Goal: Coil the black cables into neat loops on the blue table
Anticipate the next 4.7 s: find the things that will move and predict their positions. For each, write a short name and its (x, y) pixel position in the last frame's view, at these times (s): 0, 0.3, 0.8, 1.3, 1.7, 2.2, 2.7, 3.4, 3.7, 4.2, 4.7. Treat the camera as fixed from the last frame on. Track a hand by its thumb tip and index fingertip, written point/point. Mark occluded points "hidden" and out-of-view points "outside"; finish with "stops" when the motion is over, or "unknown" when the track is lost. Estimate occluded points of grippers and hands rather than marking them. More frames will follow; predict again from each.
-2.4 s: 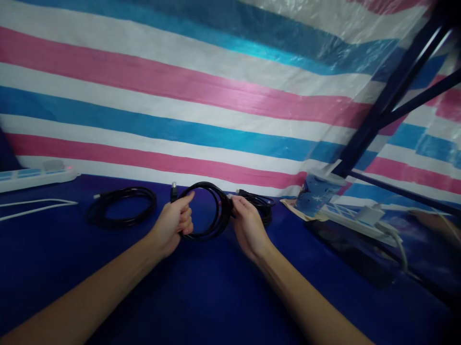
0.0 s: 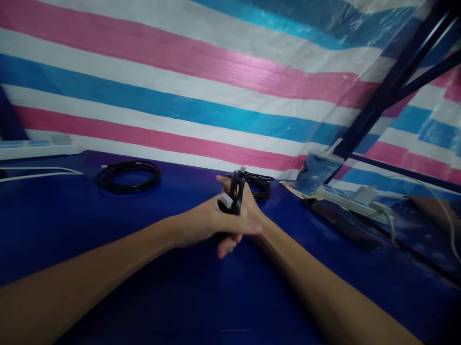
black HDMI cable: (236, 194) (230, 183) (230, 170) (216, 174) (220, 176) (220, 177) (219, 178) (221, 176) stops
left hand: (258, 224)/(232, 233) (238, 194)/(215, 201) (229, 181)/(218, 193) (207, 157)/(190, 174) (216, 166)/(192, 182) (215, 165)/(197, 185) (216, 170)/(196, 186) stops
right hand: (215, 179)/(230, 188) (223, 171)/(237, 186) (238, 162)/(253, 185) (215, 176)/(236, 195) (222, 178)/(246, 195) (221, 178)/(243, 193) (221, 177)/(241, 191) (222, 177)/(241, 191) (222, 177)/(242, 190) stops

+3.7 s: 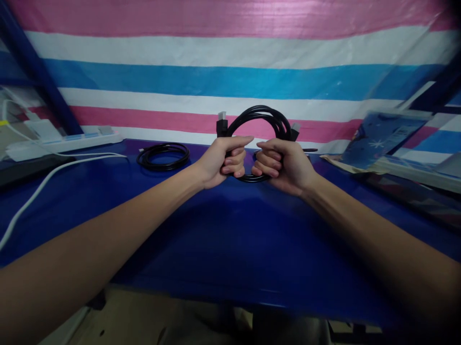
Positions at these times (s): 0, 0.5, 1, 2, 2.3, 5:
black HDMI cable: (257, 143) (258, 142) (258, 142) (258, 141) (259, 140) (293, 156)
left hand: (253, 138)/(231, 153) (254, 137)/(230, 155) (255, 138)/(231, 154) (255, 137)/(232, 153) (255, 137)/(231, 154) (281, 155)/(272, 147)
right hand: (257, 145)/(283, 157) (258, 145)/(283, 157) (257, 144)/(283, 155) (257, 144)/(283, 154) (257, 143)/(282, 154) (308, 158)/(305, 159)

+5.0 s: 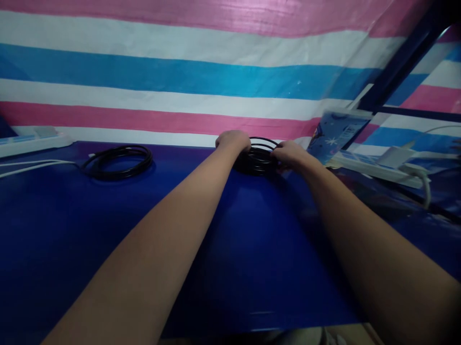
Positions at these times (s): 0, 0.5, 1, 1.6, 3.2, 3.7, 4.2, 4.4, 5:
black HDMI cable: (259, 154) (257, 160) (257, 162) (257, 160) (248, 154) stops
black HDMI cable: (119, 162) (119, 162) (119, 162) (119, 162) (119, 162) (129, 158) (140, 153) (158, 151) (165, 152)
left hand: (247, 155)/(240, 146) (257, 150)/(254, 143) (246, 154)/(249, 152) (242, 151)/(245, 146) (250, 134)/(254, 132) unknown
right hand: (272, 156)/(271, 157) (267, 149)/(265, 153) (271, 155)/(262, 154) (270, 154)/(265, 157) (276, 139)/(275, 142) (244, 121)/(237, 119) (183, 172)/(178, 173) (177, 178)/(177, 158) (171, 200)/(164, 203)

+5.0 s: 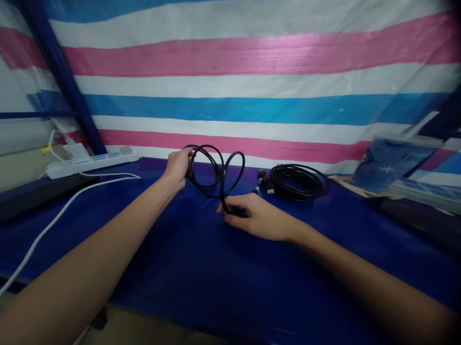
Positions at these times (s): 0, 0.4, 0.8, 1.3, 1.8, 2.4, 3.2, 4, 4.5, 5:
black HDMI cable: (212, 172) (205, 174) (211, 172) (215, 185) (202, 176) (210, 178) (219, 147) (241, 183) (240, 186) (260, 182)
left hand: (194, 151)/(195, 156) (177, 148)/(180, 145) (203, 146)/(208, 155) (228, 152)/(236, 162) (241, 159)/(245, 145) (246, 152)/(246, 147) (202, 128)/(212, 130) (250, 171)/(246, 174) (256, 173)/(257, 181) (262, 173)/(260, 184)
right hand: (228, 216)/(222, 218) (243, 190)/(236, 188) (247, 169)/(242, 180) (250, 178)/(238, 170) (244, 173)/(244, 165) (229, 191)/(227, 188) (223, 186)/(215, 182) (254, 171)/(255, 150) (252, 173)/(253, 179) (268, 167)/(264, 151)

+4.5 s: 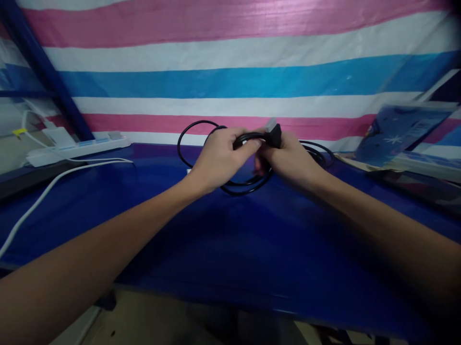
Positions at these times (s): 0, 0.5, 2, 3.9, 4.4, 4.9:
black HDMI cable: (241, 160) (262, 156) (252, 173) (253, 177) (262, 172) (255, 166)
right hand: (254, 143)/(256, 148) (272, 137)/(266, 121) (254, 144)/(267, 155) (250, 152)/(262, 159) (263, 126)/(268, 150) (263, 144)/(255, 136)

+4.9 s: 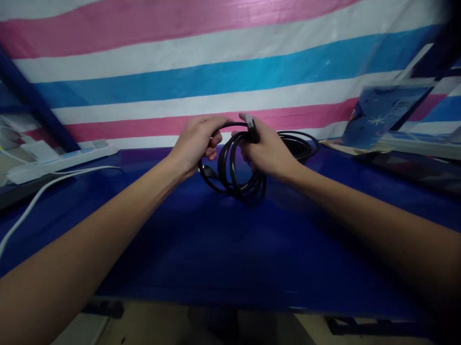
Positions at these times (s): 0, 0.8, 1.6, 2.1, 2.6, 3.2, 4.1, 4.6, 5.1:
black HDMI cable: (234, 163) (243, 175) (243, 176) (242, 176) (242, 177) (239, 172) (239, 123) (233, 142) (231, 143)
left hand: (230, 118)/(234, 128) (234, 153)/(241, 141) (232, 152)/(240, 141) (234, 154)/(241, 140) (234, 154)/(240, 140) (243, 146)/(243, 139) (262, 172)/(256, 164) (231, 154)/(203, 163) (229, 143)/(213, 157)
right hand: (240, 140)/(232, 132) (243, 148)/(252, 155) (243, 147)/(255, 156) (241, 148)/(253, 157) (241, 147)/(252, 156) (235, 146)/(241, 161) unknown

